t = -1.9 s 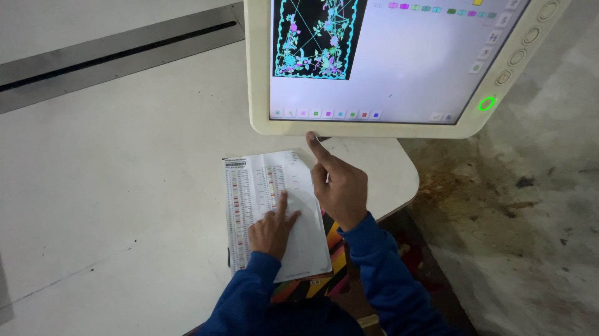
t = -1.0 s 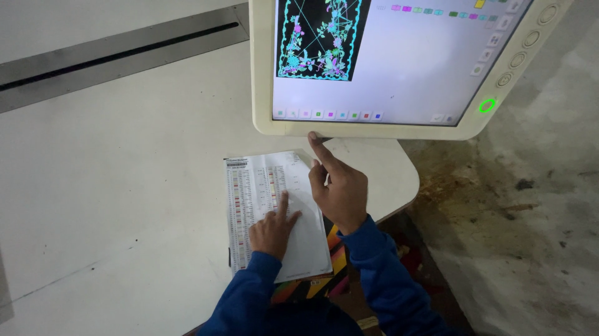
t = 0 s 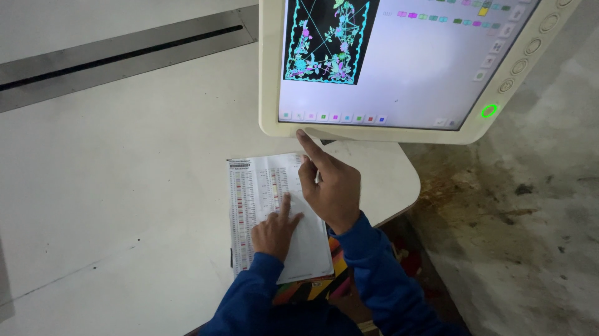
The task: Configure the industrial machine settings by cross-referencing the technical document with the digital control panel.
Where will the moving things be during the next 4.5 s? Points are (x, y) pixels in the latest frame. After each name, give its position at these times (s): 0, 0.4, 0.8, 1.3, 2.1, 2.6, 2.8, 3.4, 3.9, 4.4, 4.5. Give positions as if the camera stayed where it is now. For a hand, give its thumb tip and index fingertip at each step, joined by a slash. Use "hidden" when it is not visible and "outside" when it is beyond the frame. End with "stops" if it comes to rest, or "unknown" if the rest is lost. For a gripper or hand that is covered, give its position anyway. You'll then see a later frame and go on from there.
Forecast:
white printed worksheet: (280, 217) (280, 217) (280, 217) (280, 217) (280, 217) (280, 217) (280, 217) (282, 205) stops
left hand: (301, 220)/(288, 199) (301, 217)/(287, 198) (303, 218)/(287, 198) (303, 218)/(288, 198) (303, 217)/(287, 198) (304, 217)/(287, 195) (303, 216)/(286, 196) (299, 206)/(259, 182) (314, 201)/(240, 168) (293, 184)/(229, 168) (289, 184)/(231, 166)
right hand: (308, 159)/(301, 134) (299, 158)/(295, 132) (297, 153)/(293, 126) (296, 150)/(290, 123) (317, 142)/(314, 120) (317, 171)/(315, 162) (307, 176)/(315, 167) (312, 161)/(308, 166) (288, 171)/(283, 174) (285, 215)/(274, 205) (288, 202)/(275, 195)

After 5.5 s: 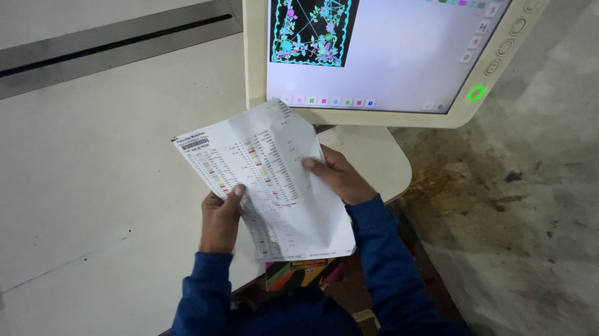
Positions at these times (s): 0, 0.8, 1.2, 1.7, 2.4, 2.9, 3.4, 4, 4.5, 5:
white printed worksheet: (275, 184) (272, 186) (265, 184) (279, 152) (267, 160) (273, 171) (278, 180) (267, 175) (269, 182) (266, 181)
left hand: (245, 180)/(243, 176) (255, 180)/(253, 181) (236, 162)/(242, 173) (234, 152)/(218, 139) (273, 173)/(209, 130) (255, 171)/(251, 134) (261, 191)/(231, 124) (256, 157)/(257, 159) (258, 165)/(263, 169) (251, 173)/(230, 138)
right hand: (305, 160)/(291, 147) (303, 179)/(300, 152) (296, 183)/(294, 154) (300, 156)/(290, 143) (286, 158)/(302, 106) (285, 178)/(272, 142) (288, 188)/(280, 126) (277, 172)/(277, 138) (272, 170)/(260, 125) (268, 187)/(250, 163)

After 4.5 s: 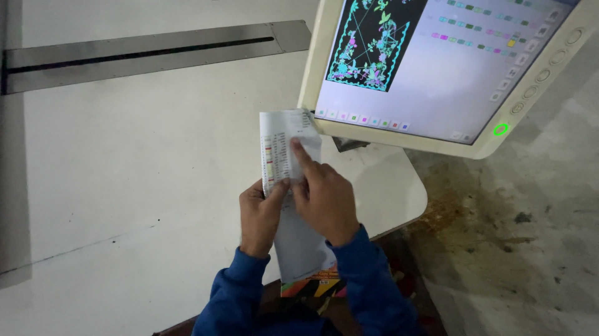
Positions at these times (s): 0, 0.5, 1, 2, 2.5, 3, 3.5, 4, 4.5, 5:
white printed worksheet: (298, 191) (295, 191) (292, 193) (288, 193) (283, 192) (283, 191) (288, 192) (287, 192) (287, 192) (282, 192)
left hand: (291, 174)/(293, 179) (283, 181)/(269, 148) (283, 183)/(271, 148) (280, 183)/(266, 149) (276, 184)/(262, 151) stops
right hand: (300, 181)/(296, 140) (295, 197)/(283, 172) (299, 201)/(286, 176) (294, 202)/(285, 180) (291, 206)/(279, 177) (293, 202)/(283, 179) (347, 163)/(351, 145) (350, 159)/(355, 142) (313, 179)/(306, 162) (288, 192)/(274, 174)

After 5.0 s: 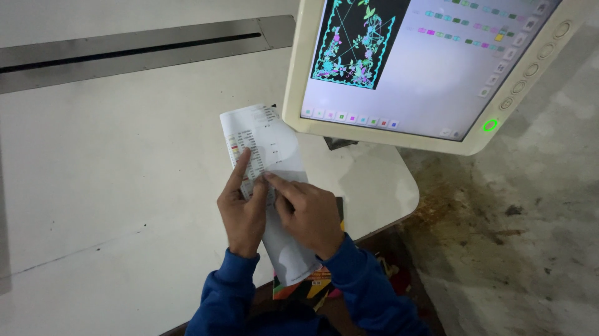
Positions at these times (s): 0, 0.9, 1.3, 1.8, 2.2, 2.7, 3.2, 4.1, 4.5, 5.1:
white printed worksheet: (273, 191) (278, 193) (279, 194) (280, 195) (280, 196) (280, 195) (279, 190) (288, 193) (285, 199) (286, 203)
left hand: (264, 179)/(248, 150) (259, 178)/(249, 153) (259, 176)/(240, 148) (257, 175)/(234, 147) (258, 175)/(236, 148) (251, 180)/(237, 148) (253, 187)/(242, 148) (270, 185)/(258, 155) (264, 181)/(256, 157) (284, 177)/(249, 155)
right hand: (280, 191)/(265, 173) (312, 178)/(302, 163) (338, 160)/(338, 139) (341, 158)/(343, 136) (343, 160)/(343, 139) (344, 159)/(343, 138) (333, 163)/(331, 147) (293, 169)/(302, 174) (288, 177)/(288, 171) (288, 189)/(278, 177)

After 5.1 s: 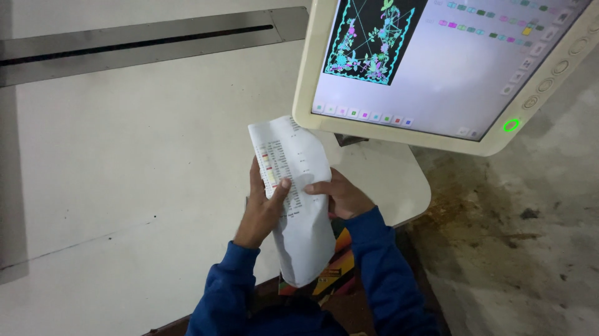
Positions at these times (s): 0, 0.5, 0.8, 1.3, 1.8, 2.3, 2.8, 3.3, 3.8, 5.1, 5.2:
white printed worksheet: (296, 198) (291, 190) (281, 187) (286, 199) (287, 197) (291, 200) (298, 190) (302, 191) (295, 193) (291, 185) (289, 185)
left hand: (294, 172)/(260, 147) (285, 182)/(264, 153) (286, 188)/(270, 164) (271, 166)/(276, 164) (248, 154)/(277, 158) (254, 160)/(269, 181) (291, 170)/(251, 154) (276, 166)/(279, 156) (284, 168)/(294, 168) (276, 184)/(265, 143) (273, 183)/(263, 142)
right hand: (298, 184)/(288, 171) (297, 182)/(290, 167) (300, 181)/(294, 167) (306, 182)/(303, 169) (303, 181)/(301, 170) (312, 176)/(311, 158) (317, 170)/(317, 157) (301, 176)/(300, 162) (298, 178)/(298, 165) (306, 182)/(316, 149) (303, 185)/(303, 156)

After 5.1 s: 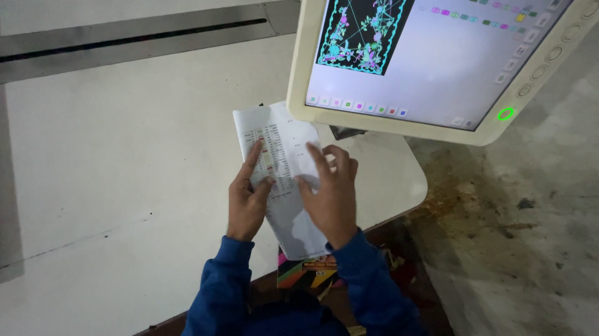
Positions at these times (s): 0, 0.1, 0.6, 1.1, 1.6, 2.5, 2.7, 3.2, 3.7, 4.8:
white printed worksheet: (285, 182) (284, 182) (280, 180) (278, 180) (278, 179) (280, 181) (276, 180) (271, 177) (270, 178) (266, 175)
left hand: (271, 181)/(259, 140) (267, 180)/(256, 140) (268, 181)/(254, 138) (254, 175)/(252, 141) (261, 172)/(254, 137) (280, 175)/(269, 146) (273, 173)/(260, 144) (268, 170)/(255, 141) (267, 168)/(254, 140) (259, 179)/(250, 134)
right hand: (301, 179)/(311, 145) (298, 182)/(298, 153) (285, 193)/(271, 170) (286, 193)/(272, 173) (284, 193)/(274, 169) (287, 192)/(284, 167) (332, 162)/(333, 139) (365, 139)/(368, 123) (346, 149)/(347, 132) (272, 200)/(254, 171)

